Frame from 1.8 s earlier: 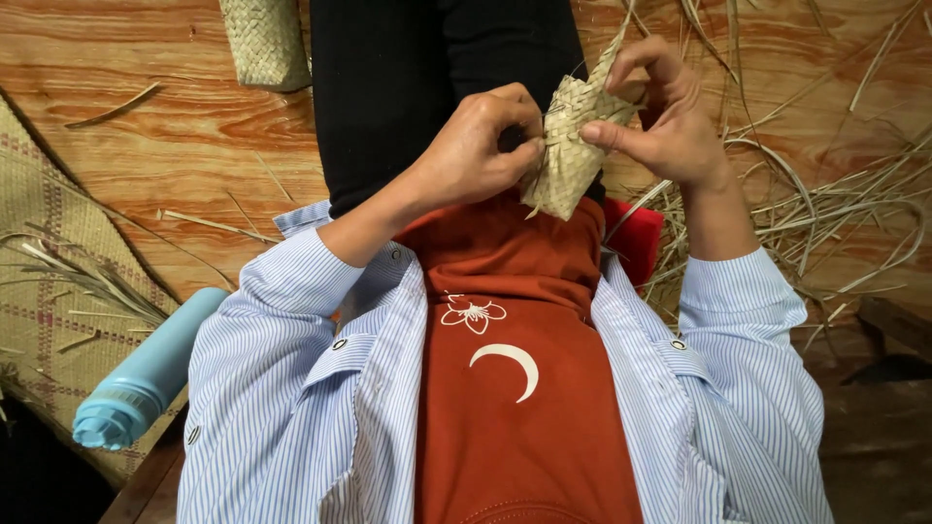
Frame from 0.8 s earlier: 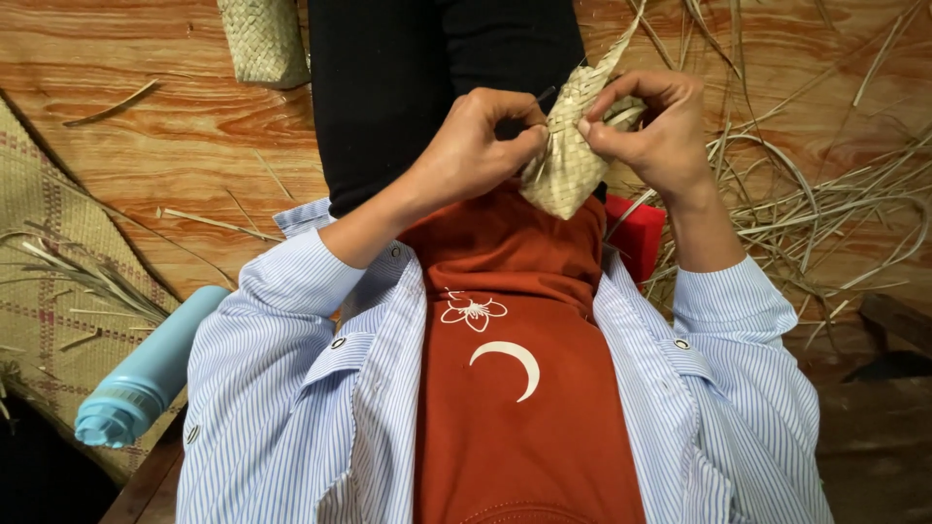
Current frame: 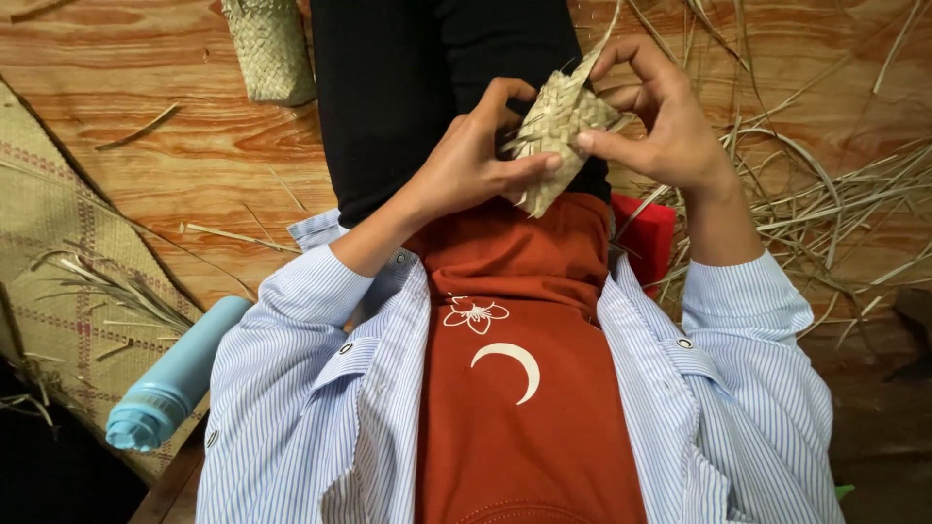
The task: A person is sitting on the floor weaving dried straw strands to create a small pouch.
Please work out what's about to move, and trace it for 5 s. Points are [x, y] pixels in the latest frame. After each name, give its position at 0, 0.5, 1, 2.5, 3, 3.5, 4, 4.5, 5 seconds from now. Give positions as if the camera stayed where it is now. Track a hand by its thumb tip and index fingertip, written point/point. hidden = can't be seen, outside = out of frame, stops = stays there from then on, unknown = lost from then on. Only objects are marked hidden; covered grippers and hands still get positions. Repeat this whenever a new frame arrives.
small woven straw pouch: [558, 141] [555, 147] [559, 145] [546, 122] [548, 129] [552, 115] [554, 121] stops
thin pink-handled tool: hidden [398, 171] [402, 186] [410, 177] [421, 163] [431, 149] hidden hidden hidden
left hand: [554, 168]/[529, 94] [499, 151]/[528, 137] [523, 153]/[523, 141] [509, 139]/[512, 138] [532, 128]/[554, 90] [545, 109]/[540, 107] [524, 129]/[521, 124] [521, 139]/[535, 124] [531, 129]/[537, 120]
right hand: [587, 143]/[599, 72] [575, 144]/[582, 65] [567, 144]/[587, 75] [578, 154]/[600, 128] [577, 116]/[565, 133] [566, 108]/[576, 99] [582, 100]/[586, 90] [583, 101]/[596, 88] [597, 95]/[619, 66]

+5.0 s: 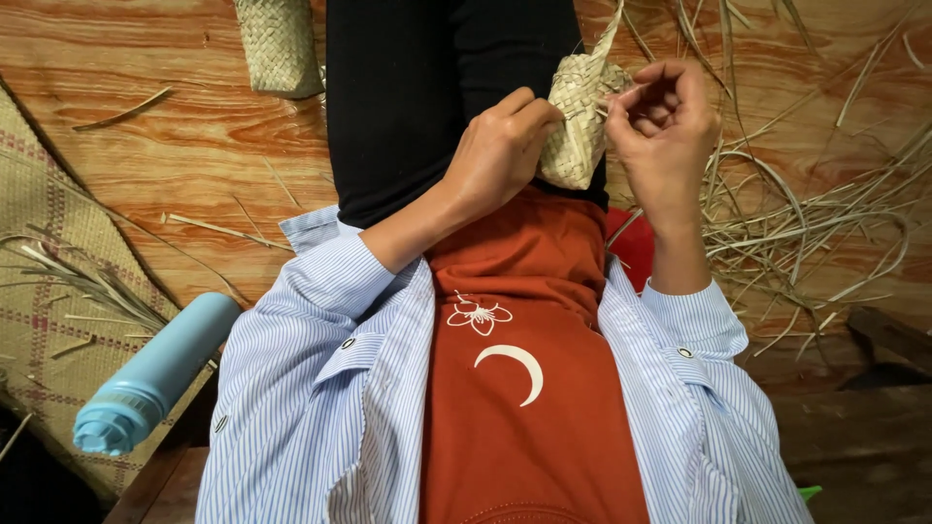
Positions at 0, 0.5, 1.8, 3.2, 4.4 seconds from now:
small woven straw pouch: [578, 121] [577, 128] [598, 132] [576, 133] [570, 153]
left hand: [549, 128]/[556, 120] [539, 141]/[555, 127] [554, 130]/[560, 125] [544, 140]/[534, 126] [512, 169]/[519, 165]
right hand: [613, 100]/[639, 73] [621, 113]/[640, 58] [591, 107]/[633, 17] [585, 111]/[593, 94] [587, 161]/[586, 141]

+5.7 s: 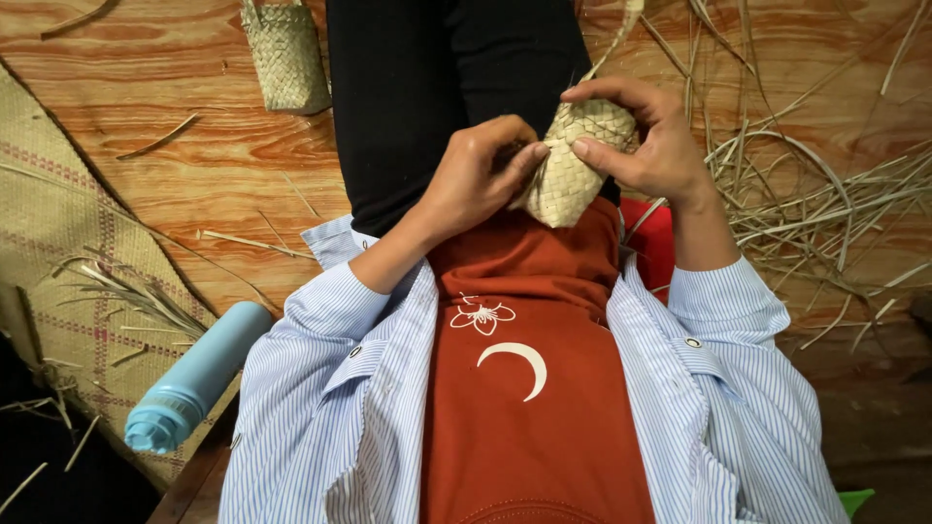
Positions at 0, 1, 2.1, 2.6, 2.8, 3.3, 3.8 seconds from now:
small woven straw pouch: [577, 157] [546, 89] outside outside [590, 57] [599, 88] [606, 88]
left hand: [542, 150]/[535, 155] [518, 145]/[523, 83] outside [518, 160]/[353, 23] [570, 203]/[493, 120] [592, 141]/[556, 184] [572, 122]/[554, 165]
right hand: [577, 151]/[569, 101] [564, 112]/outside [411, 16]/outside [594, 104]/outside [582, 61]/outside [592, 35]/[626, 47] [611, 57]/[614, 38]

